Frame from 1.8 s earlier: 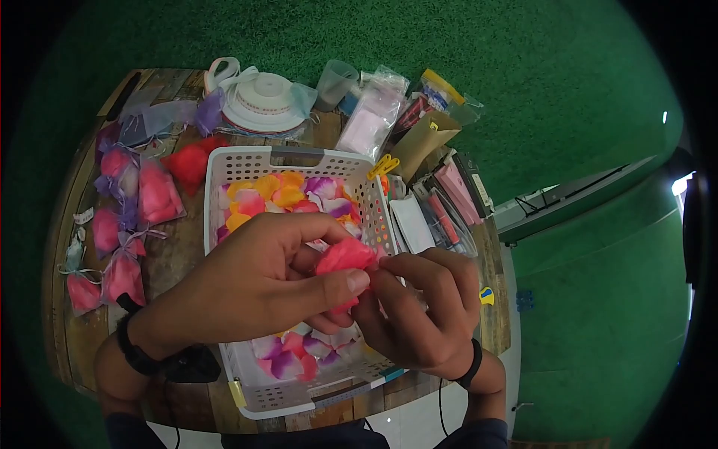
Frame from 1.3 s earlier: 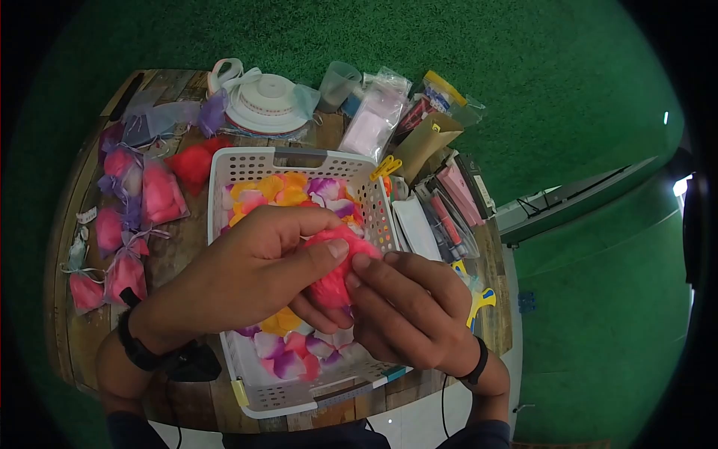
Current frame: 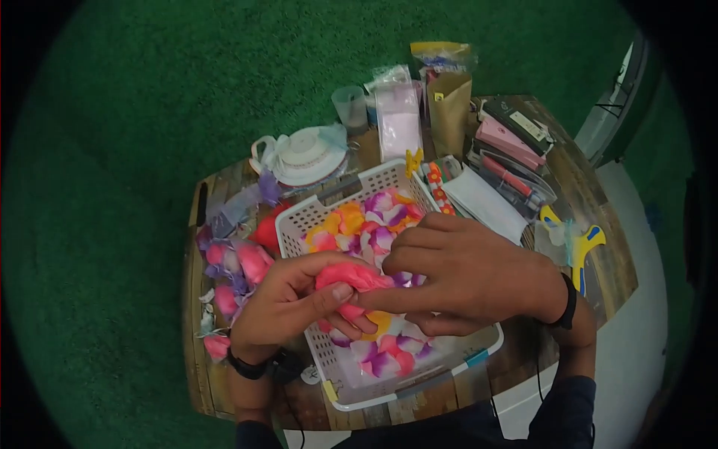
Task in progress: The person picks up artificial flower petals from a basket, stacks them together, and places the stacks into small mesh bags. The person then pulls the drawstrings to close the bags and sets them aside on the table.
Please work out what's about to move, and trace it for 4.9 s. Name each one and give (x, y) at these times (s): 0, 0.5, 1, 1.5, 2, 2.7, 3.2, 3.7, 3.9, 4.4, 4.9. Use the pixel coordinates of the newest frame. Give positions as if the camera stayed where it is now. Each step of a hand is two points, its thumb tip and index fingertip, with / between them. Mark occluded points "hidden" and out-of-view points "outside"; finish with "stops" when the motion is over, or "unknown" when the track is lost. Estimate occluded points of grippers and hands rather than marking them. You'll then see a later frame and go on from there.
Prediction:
stack of pink petals: (352, 285) (394, 259) (390, 264) (390, 273) (395, 271) (400, 272) (404, 287) (403, 276) (477, 186) (484, 162) (423, 216)
pink petal: (404, 361) (404, 361) (404, 361) (404, 361) (404, 361) (404, 361) (404, 361) (404, 361) (404, 361) (404, 361) (370, 231)
left hand: (349, 290)/(370, 273) (374, 266)/(390, 226) (370, 269)/(381, 231) (383, 276)/(381, 227) (378, 277)/(391, 233) (386, 291)/(378, 267) (377, 308)/(380, 289) (386, 286)/(390, 263) (387, 295)/(389, 286) (389, 347)/(388, 337) (394, 241)/(379, 219)
right hand: (419, 311)/(377, 295) (418, 275)/(399, 212) (436, 273)/(412, 240) (422, 262)/(411, 246) (411, 298)/(392, 254) (403, 283)/(410, 260) (406, 285)/(411, 260) (431, 274)/(421, 258) (515, 191)/(489, 171) (523, 170)/(495, 137) (451, 213)/(440, 213)

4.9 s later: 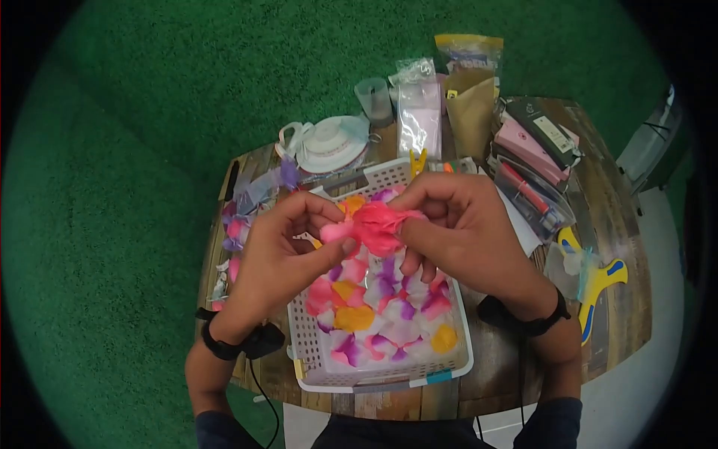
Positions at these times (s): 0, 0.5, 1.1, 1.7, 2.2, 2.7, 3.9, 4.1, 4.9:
stack of pink petals: (380, 227) (434, 169) (443, 162) (439, 164) (438, 166) (438, 163) (426, 157) (427, 160) (413, 177)
pink petal: (421, 260) (421, 260) (421, 260) (421, 260) (404, 246) (385, 229) (444, 181) hidden hidden
left hand: (353, 245)/(345, 223) (384, 240)/(382, 235) (404, 268)/(424, 247) (414, 264)/(409, 249) (426, 279)/(423, 248) (384, 233)/(388, 223) (418, 174)/(411, 154) (419, 166)/(409, 141) (389, 177)/(398, 161)
right hand: (402, 229)/(392, 226) (451, 177)/(442, 163) (466, 174)/(459, 151) (462, 176)/(456, 154) (460, 177)/(456, 153) (461, 175)/(457, 154) (445, 181)/(439, 164) (447, 185)/(443, 161) (427, 185)/(422, 170)

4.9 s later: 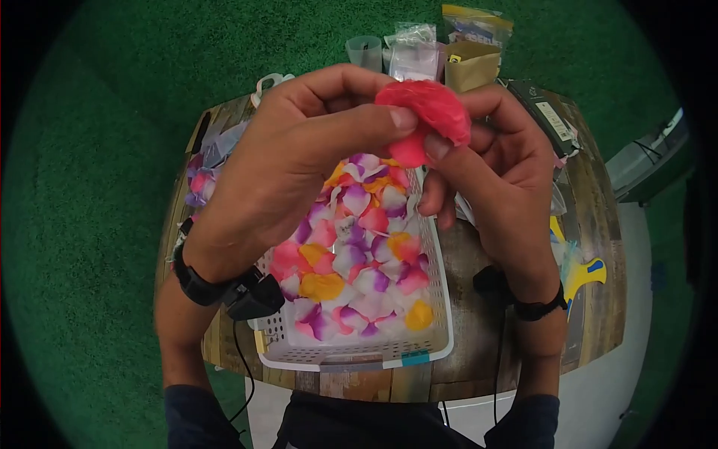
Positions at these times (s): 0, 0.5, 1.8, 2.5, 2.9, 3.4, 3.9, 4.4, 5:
stack of pink petals: (423, 118) (409, 131) (398, 163) (368, 212) (370, 215) (374, 232) (369, 209) (361, 187) (363, 175)
pink petal: (286, 258) (286, 258) (292, 247) (381, 251) hidden hidden hidden hidden hidden
left hand: (394, 113)/(405, 99) (364, 176)/(367, 160) (287, 250)/(288, 239) (331, 263)/(361, 236) (327, 250)/(373, 217) (342, 254)/(382, 225) (348, 255)/(386, 202) (335, 190)/(344, 163) (313, 158)/(331, 139)
right hand: (442, 129)/(435, 113) (432, 137)/(426, 125) (414, 172)/(416, 173) (384, 223)/(388, 224) (384, 216)/(387, 221) (397, 235)/(394, 234) (398, 211)/(380, 222) (388, 202)/(384, 184) (423, 187)/(423, 169)

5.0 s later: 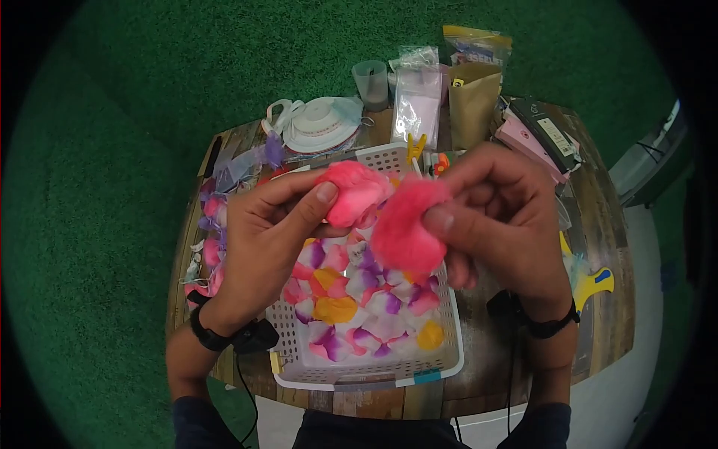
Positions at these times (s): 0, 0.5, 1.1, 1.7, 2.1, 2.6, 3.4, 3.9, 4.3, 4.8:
stack of pink petals: (376, 208) (378, 226) (399, 216) (458, 147) (448, 147) (420, 156) (417, 149) (423, 144) (423, 153) (423, 164)
pink petal: hidden hidden hidden hidden (387, 191) (420, 181) hidden hidden hidden hidden
left hand: (328, 191)/(344, 172) (352, 235)/(363, 201) (373, 225)/(384, 191) (419, 260)/(406, 254) (388, 200)/(382, 195) (398, 200)/(414, 185) (393, 200)/(420, 164) (397, 226)/(425, 165) (412, 157)/(404, 135) (407, 176)/(403, 149)
right hand: (430, 219)/(431, 201) (398, 219)/(409, 205) (414, 228)/(396, 193) (490, 148)/(479, 144) (464, 150)/(458, 148) (433, 168)/(425, 166) (436, 171)/(422, 162) (456, 147)/(439, 156) (444, 165)/(434, 153) (438, 167)/(430, 160)

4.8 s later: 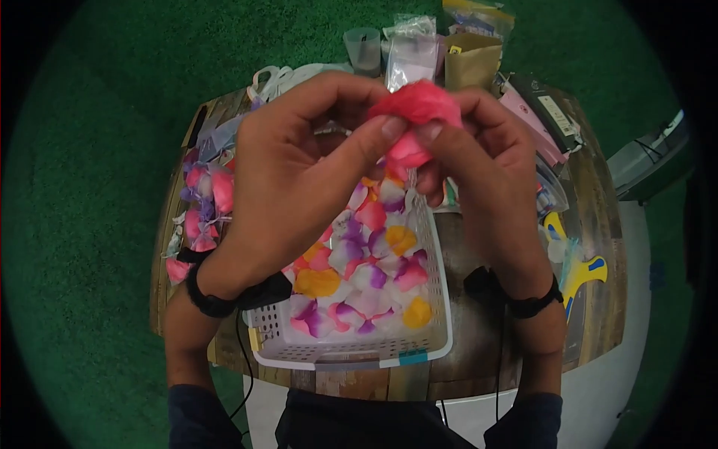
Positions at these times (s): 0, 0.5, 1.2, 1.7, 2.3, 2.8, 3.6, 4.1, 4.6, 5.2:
stack of pink petals: (415, 119) (441, 100) (465, 88) (451, 94) (466, 87) (457, 92) (429, 105) (393, 137) stops
pink petal: hidden hidden (398, 109) (444, 108) (426, 97) hidden hidden hidden hidden hidden
left hand: (395, 132)/(392, 103) (388, 275)/(392, 265) (393, 114)/(391, 117) (445, 110)/(438, 109) (426, 101)/(423, 107) (443, 99)/(445, 108) (403, 112)/(412, 93) (384, 155)/(384, 111) (405, 152)/(387, 99) (399, 133)/(411, 128)
right hand: (432, 123)/(423, 116) (457, 97)/(452, 97) (472, 100)/(474, 95) (454, 117)/(474, 112) (472, 102)/(483, 102) (454, 114)/(474, 109) (444, 119)/(441, 103) (413, 148)/(403, 131) (418, 151)/(408, 130) (413, 151)/(407, 141)

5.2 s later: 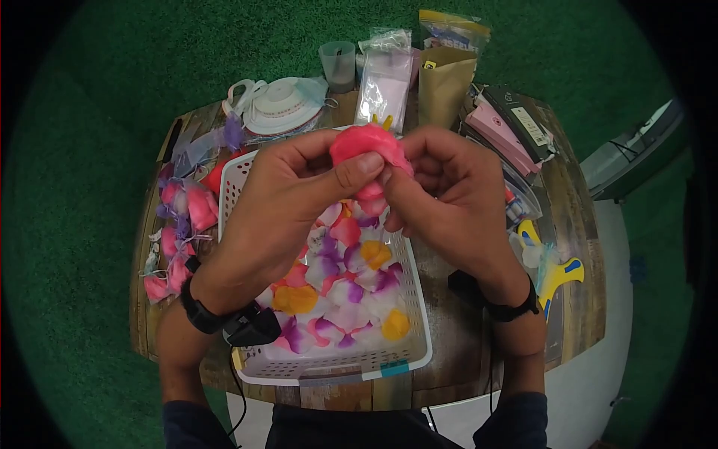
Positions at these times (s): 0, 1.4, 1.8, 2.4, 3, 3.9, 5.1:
stack of pink petals: (369, 156) (399, 124) (380, 157) (367, 154) (355, 175) (215, 187) (220, 195)
left hand: (374, 157)/(385, 150) (343, 141)/(362, 134) (336, 139)/(355, 129) (373, 179)/(361, 134) (336, 188)/(336, 151) (200, 194)/(210, 183) (208, 200)/(217, 190)
right hand: (387, 173)/(381, 162) (421, 125)/(410, 114) (406, 155)/(397, 131) (381, 161)/(371, 132) (370, 182)/(383, 122) (283, 278)/(275, 264) (276, 243)/(279, 242)

